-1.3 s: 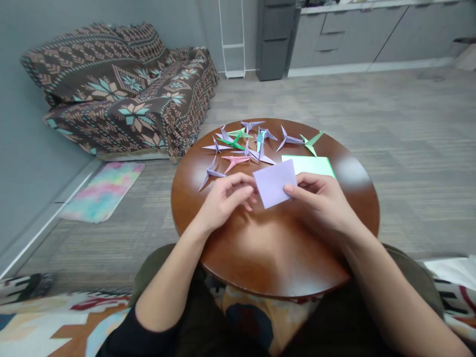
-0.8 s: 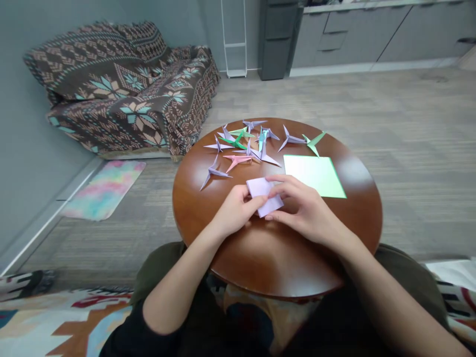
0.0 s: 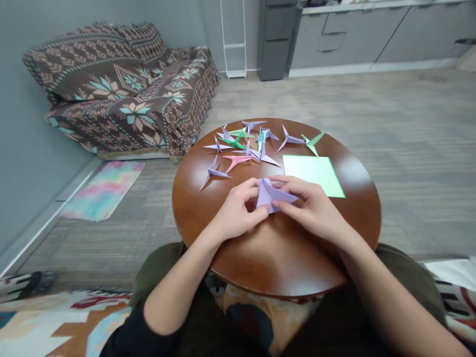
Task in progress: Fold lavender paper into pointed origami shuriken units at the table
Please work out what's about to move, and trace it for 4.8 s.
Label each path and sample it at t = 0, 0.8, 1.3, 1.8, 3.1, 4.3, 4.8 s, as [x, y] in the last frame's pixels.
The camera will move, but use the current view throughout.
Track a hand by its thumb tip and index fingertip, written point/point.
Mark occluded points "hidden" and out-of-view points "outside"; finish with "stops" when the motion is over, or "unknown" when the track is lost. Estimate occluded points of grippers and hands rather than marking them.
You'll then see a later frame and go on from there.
lavender origami paper sheet: [271, 195] [271, 192] [265, 191] [273, 192] [281, 181] [291, 184] [295, 191]
left hand: [273, 208]/[275, 207] [274, 201]/[270, 200] [274, 199]/[268, 192] [277, 202]/[268, 193] [283, 189]/[280, 170] [286, 178]/[279, 170] [285, 182]/[284, 181]
right hand: [274, 203]/[273, 202] [276, 200]/[267, 195] [274, 197]/[268, 198] [276, 201]/[269, 201] [288, 189]/[285, 192] [297, 179]/[298, 182] [297, 177]/[294, 183]

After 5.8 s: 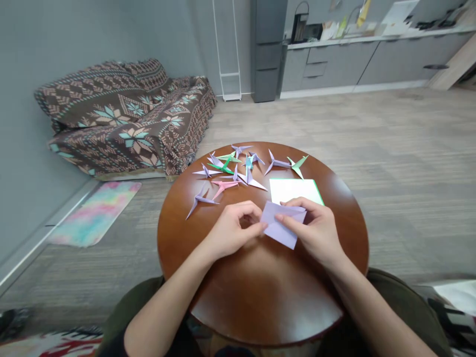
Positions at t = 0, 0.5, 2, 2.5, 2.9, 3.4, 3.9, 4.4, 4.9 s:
lavender origami paper sheet: [283, 223] [278, 227] [266, 226] [266, 223] [268, 230] [276, 224] [278, 227] [273, 233] [273, 229]
left hand: [268, 225]/[262, 229] [272, 226]/[264, 234] [267, 219]/[264, 209] [262, 211]/[265, 204] [265, 214]/[271, 209] [260, 214]/[262, 210] [260, 216]/[258, 221] [267, 224]/[266, 227] [265, 227]/[263, 229]
right hand: [276, 216]/[282, 215] [272, 219]/[279, 217] [275, 217]/[278, 212] [272, 215]/[275, 222] [271, 215]/[270, 219] [280, 209]/[281, 215] [275, 223]/[279, 228] [272, 228]/[276, 234] [279, 219]/[282, 223]

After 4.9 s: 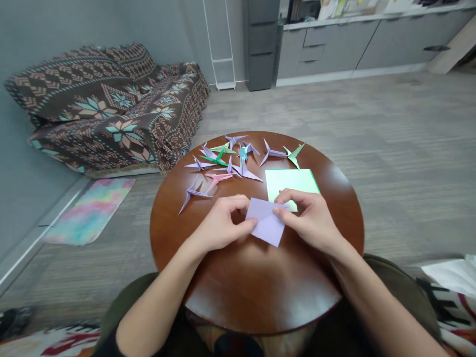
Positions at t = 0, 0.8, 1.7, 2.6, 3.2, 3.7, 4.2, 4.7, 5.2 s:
lavender origami paper sheet: [267, 221] [259, 231] [256, 229] [251, 227] [252, 216] [266, 217] [261, 224] [255, 221] [253, 215]
left hand: [259, 220]/[257, 222] [265, 222]/[258, 228] [267, 222]/[259, 224] [264, 221]/[262, 220] [256, 216]/[250, 219] [252, 218]/[250, 219] [254, 224]/[256, 226] [250, 219]/[250, 221] [248, 214]/[249, 215]
right hand: [274, 211]/[277, 215] [266, 217]/[271, 224] [273, 215]/[274, 219] [265, 220]/[270, 226] [272, 214]/[277, 221] [274, 215]/[277, 224] [268, 225]/[271, 233] [271, 221]/[273, 227] [274, 214]/[276, 219]

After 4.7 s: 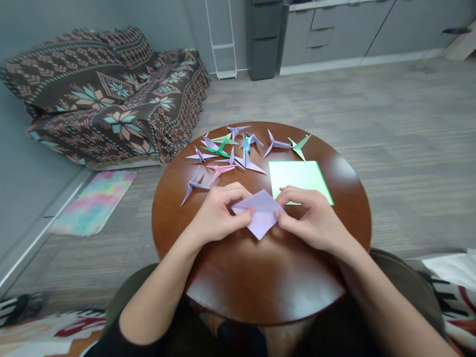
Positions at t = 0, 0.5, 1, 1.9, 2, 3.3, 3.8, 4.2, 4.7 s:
lavender origami paper sheet: [260, 213] [258, 207] [258, 212] [261, 220] [261, 225] [259, 208] [256, 206] stops
left hand: [254, 211]/[255, 213] [253, 206]/[253, 207] [252, 213]/[253, 214] [261, 214]/[263, 206] [264, 217]/[266, 213] [265, 205]/[262, 204] [261, 197]/[257, 195] [259, 197]/[257, 197] [257, 195]/[257, 198]
right hand: [277, 213]/[279, 219] [280, 206]/[282, 212] [276, 209]/[281, 215] [277, 212]/[283, 217] [274, 212]/[279, 214] [267, 208]/[262, 209] [269, 204]/[270, 200] [267, 205]/[268, 209] [267, 206]/[270, 212]

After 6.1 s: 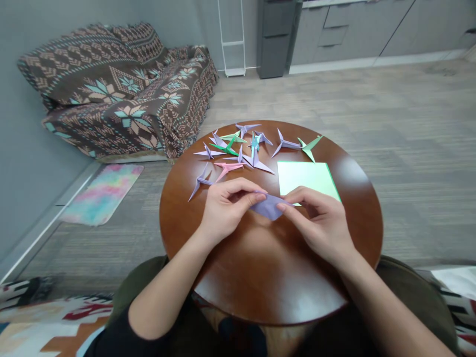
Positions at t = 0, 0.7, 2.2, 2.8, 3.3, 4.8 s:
lavender origami paper sheet: [269, 206] [289, 207] [274, 205] [262, 191] [271, 210] [262, 187]
left hand: [269, 196]/[266, 197] [277, 204]/[270, 209] [264, 208]/[263, 211] [256, 193]/[250, 197] [270, 219]/[267, 219] [261, 188]/[252, 197]
right hand: [278, 205]/[281, 212] [276, 212]/[283, 191] [283, 212]/[291, 197] [292, 199]/[294, 187] [276, 216]/[277, 223] [298, 193]/[299, 193]

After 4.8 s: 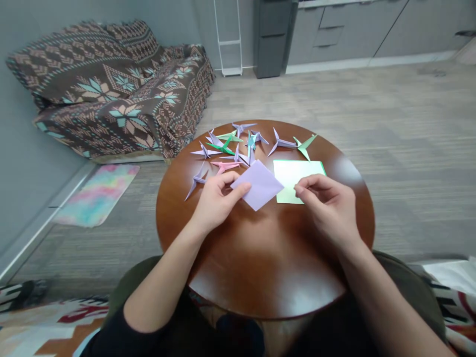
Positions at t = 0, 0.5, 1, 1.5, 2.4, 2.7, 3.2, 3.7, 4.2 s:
lavender origami paper sheet: [257, 185] [275, 186] [265, 198] [267, 198] [268, 200] [275, 196] [271, 179] [274, 190] [266, 199]
left hand: [256, 187]/[247, 195] [244, 180]/[244, 186] [270, 208]/[267, 201] [273, 212]/[265, 205] [267, 206]/[269, 202] [264, 202]/[265, 199] [240, 185]/[240, 177] [254, 204]/[255, 187] [261, 199]/[260, 182]
right hand: [292, 191]/[293, 191] [286, 189]/[292, 193] [265, 209]/[274, 198] [261, 216]/[270, 204] [277, 205]/[277, 194] [277, 198]/[278, 195] [295, 182]/[301, 185] [293, 183]/[303, 174] [284, 193]/[288, 195]

